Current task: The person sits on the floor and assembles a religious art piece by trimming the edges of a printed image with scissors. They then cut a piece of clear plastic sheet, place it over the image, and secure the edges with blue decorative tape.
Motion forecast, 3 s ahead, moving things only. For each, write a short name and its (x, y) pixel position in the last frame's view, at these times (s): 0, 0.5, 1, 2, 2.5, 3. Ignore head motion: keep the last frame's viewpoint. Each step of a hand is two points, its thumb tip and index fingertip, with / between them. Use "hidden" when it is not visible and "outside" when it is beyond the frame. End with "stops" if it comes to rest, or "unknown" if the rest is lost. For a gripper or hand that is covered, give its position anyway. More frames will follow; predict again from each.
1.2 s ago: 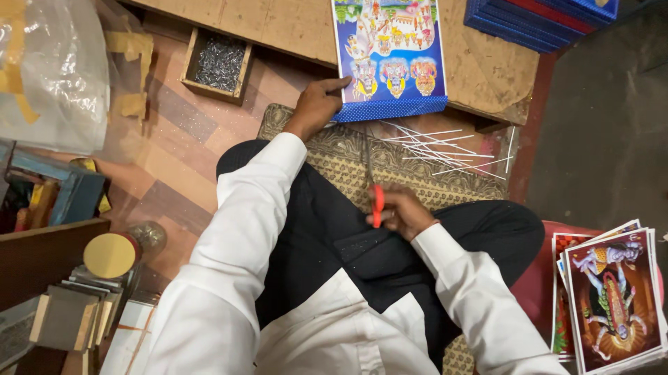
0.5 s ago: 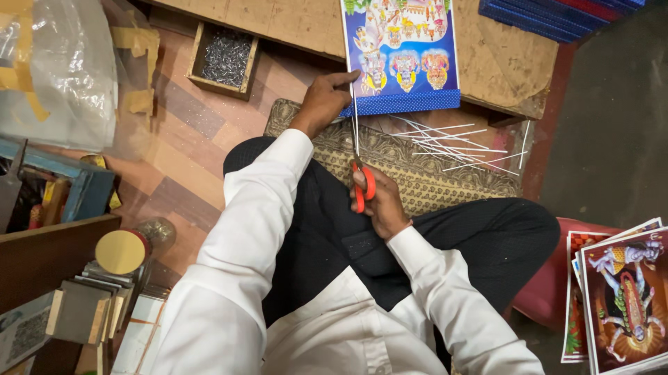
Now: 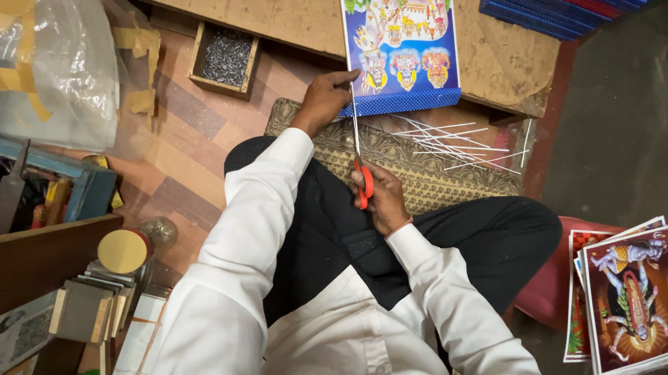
orange-handled scissors: (358, 158) (366, 180) (374, 185) stops
religious picture panel with blue taped edges: (399, 42) (399, 35) (403, 29) (418, 78) (414, 83) (418, 92)
left hand: (348, 97)/(356, 71) (302, 36)/outside (301, 12)/outside (372, 66)/(360, 52) (369, 28)/(362, 42) (362, 50)/(358, 64)
right hand: (357, 175)/(354, 162) (367, 196)/(375, 170) (365, 87)/(367, 84) (482, 85)/(490, 73) (493, 70)/(489, 77) (485, 79)/(492, 78)

